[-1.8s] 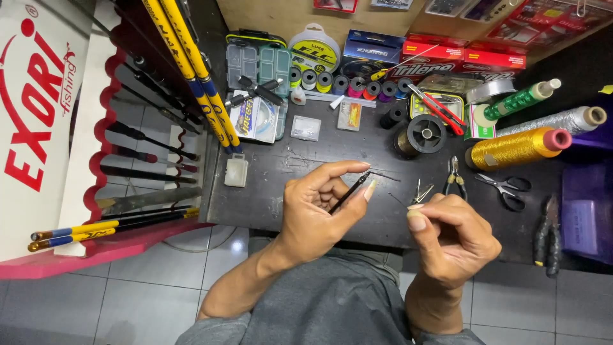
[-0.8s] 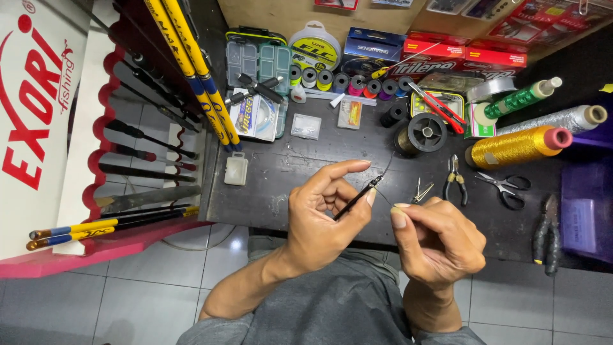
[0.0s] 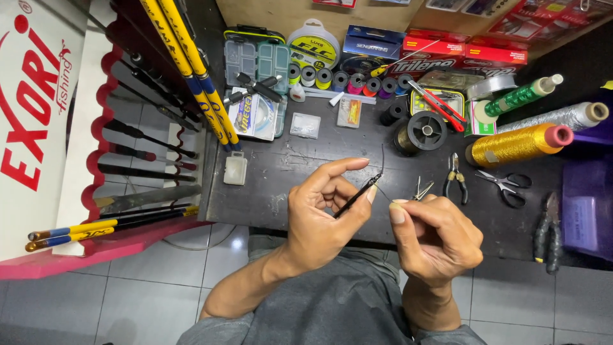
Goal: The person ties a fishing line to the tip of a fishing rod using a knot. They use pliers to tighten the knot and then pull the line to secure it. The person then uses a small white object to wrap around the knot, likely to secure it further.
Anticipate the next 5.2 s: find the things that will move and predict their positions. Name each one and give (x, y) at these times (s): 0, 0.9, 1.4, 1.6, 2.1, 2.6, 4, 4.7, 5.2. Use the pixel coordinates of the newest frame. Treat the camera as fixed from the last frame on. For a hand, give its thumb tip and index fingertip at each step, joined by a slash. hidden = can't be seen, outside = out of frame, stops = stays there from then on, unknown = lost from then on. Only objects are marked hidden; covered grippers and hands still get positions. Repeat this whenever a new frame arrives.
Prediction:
thin black fishing rod tip section: (356, 196) (352, 196) (327, 192) (320, 184) (322, 165) (350, 165) (370, 171) (325, 166) (326, 165)
small thin silvery-white pin: hidden (338, 133) (313, 134) (312, 136) (315, 136) (332, 127) (417, 178) hidden hidden
thin dark fishing line: (384, 194) hidden hidden hidden hidden hidden (407, 177) hidden hidden
left hand: (375, 193)/(367, 163) (350, 206)/(345, 176) (321, 203)/(320, 194) (313, 197)/(315, 188) (314, 179)/(315, 170) (339, 181)/(342, 168) (359, 186)/(362, 176) (323, 184)/(322, 171) (322, 180)/(323, 170)
right hand: (397, 205)/(400, 206) (348, 141)/(350, 143) (322, 138)/(325, 138) (322, 137)/(326, 138) (323, 135)/(326, 137) (341, 135)/(342, 134) (415, 188)/(424, 183) (317, 148)/(322, 152) (306, 146)/(314, 153)

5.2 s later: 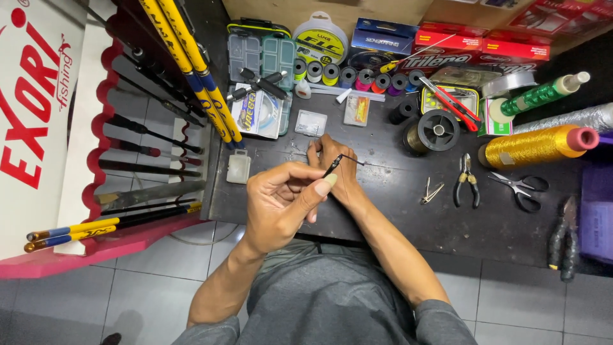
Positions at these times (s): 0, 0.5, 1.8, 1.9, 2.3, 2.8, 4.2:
thin black fishing rod tip section: (330, 170) (333, 174) (374, 177) (376, 178) (376, 182) (378, 185) (383, 194)
metal nail clipper: (431, 192) (431, 192) (438, 188) (437, 187) (431, 187) (437, 191) (426, 209)
left hand: (326, 186)/(328, 175) (329, 190)/(330, 179) (371, 193)/(370, 178) (372, 193)/(370, 178) (387, 195)/(390, 178) (386, 203)/(387, 197) (391, 213)/(389, 215)
right hand: (311, 145)/(319, 153) (310, 147)/(320, 153) (433, 189)/(434, 195) (432, 190)/(431, 194) (426, 190)/(424, 195) (437, 193)/(431, 201) (418, 230)/(464, 218)

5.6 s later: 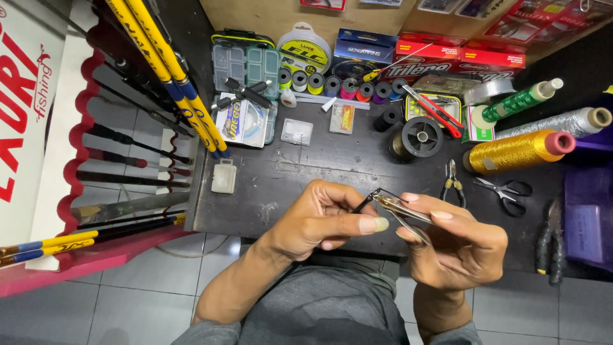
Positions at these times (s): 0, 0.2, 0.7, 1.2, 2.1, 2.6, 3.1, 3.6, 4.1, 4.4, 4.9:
thin black fishing rod tip section: (363, 204) (362, 205) (355, 203) (354, 200) (343, 164) (337, 147) (340, 150) (347, 147) (357, 149) (365, 159) (391, 124)
metal nail clipper: (402, 213) (401, 213) (417, 213) (407, 205) (393, 196) (393, 196) (393, 196) (393, 196) (391, 190) (388, 172) (481, 83)
left hand: (372, 226)/(375, 222) (372, 227)/(374, 223) (377, 222)/(377, 218) (376, 218)/(375, 208) (369, 171)/(368, 163) (354, 152)/(348, 137) (348, 155)/(342, 148) (350, 161)/(348, 159) (353, 165)/(357, 155) (379, 170)/(366, 125) (402, 137)/(393, 113)
right hand: (403, 230)/(444, 219) (403, 227)/(443, 222) (415, 235)/(463, 217) (409, 200)/(417, 198) (392, 202)/(354, 185) (418, 158)/(414, 160) (456, 103)/(454, 108) (465, 103)/(472, 97) (384, 192)/(393, 194) (384, 182)/(388, 184) (475, 122)/(471, 120)

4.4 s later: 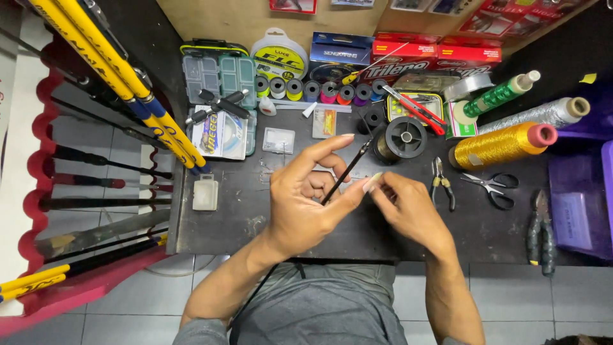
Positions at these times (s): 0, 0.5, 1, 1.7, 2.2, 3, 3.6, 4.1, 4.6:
thin black fishing rod tip section: (347, 172) (371, 134) (380, 105) (387, 103) (374, 107) (393, 102) (381, 108) (380, 109) (376, 101)
metal nail clipper: (374, 180) (460, 95) (461, 70) (457, 56) (445, 54) (466, 61) (450, 59) (437, 67) (418, 92)
left hand: (363, 182)/(345, 136) (384, 147)/(372, 123) (373, 111)/(378, 111) (387, 119)/(383, 103) (367, 95)/(366, 103) (391, 118)/(390, 103) (371, 111)/(372, 112) (369, 114)/(371, 114) (365, 111)/(373, 114)
right hand: (371, 189)/(375, 191) (456, 129)/(453, 126) (470, 117)/(457, 117) (470, 107)/(455, 109) (453, 107)/(443, 108) (478, 107)/(466, 108) (456, 106)/(448, 106) (435, 125)/(497, 67) (401, 158)/(461, 124)

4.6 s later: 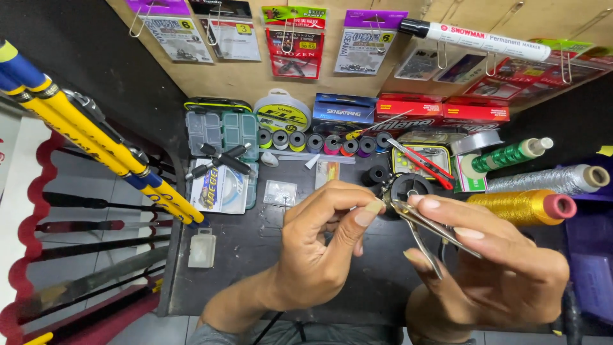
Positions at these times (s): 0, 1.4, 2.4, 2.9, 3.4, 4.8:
thin black fishing rod tip section: (379, 198) (371, 199) (370, 197) (372, 196) (373, 197) (364, 208)
metal nail clipper: (426, 227) (419, 225) (399, 219) (401, 220) (400, 220) (463, 221)
left hand: (367, 211)/(376, 210) (358, 211)/(368, 213) (361, 210)/(371, 211) (363, 210)/(371, 211) (363, 209)/(371, 210) (401, 244)/(397, 224)
right hand: (408, 259)/(475, 236) (404, 277)/(477, 240) (385, 250)/(443, 240) (387, 245)/(440, 240) (385, 245)/(437, 237) (455, 252)/(542, 240)

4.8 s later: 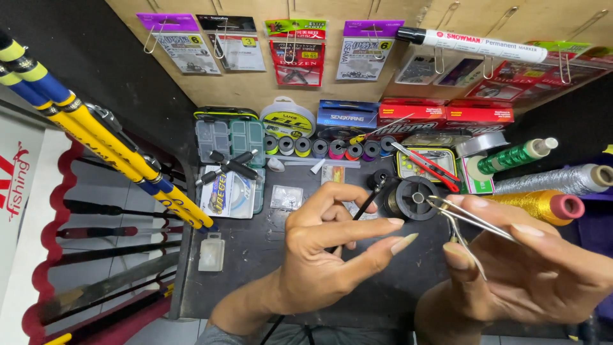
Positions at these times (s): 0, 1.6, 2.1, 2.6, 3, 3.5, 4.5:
thin black fishing rod tip section: (365, 207) (377, 220) (381, 224) (382, 225) (383, 227) (383, 226) (374, 245)
left hand: (401, 242)/(397, 222) (385, 232)/(367, 208) (388, 235)/(372, 214) (388, 235)/(376, 212) (392, 234)/(378, 214) (392, 234)/(377, 214) (367, 264)/(367, 234)
right hand: (454, 248)/(539, 235) outside (433, 339)/outside outside outside outside (401, 239)/(405, 252)

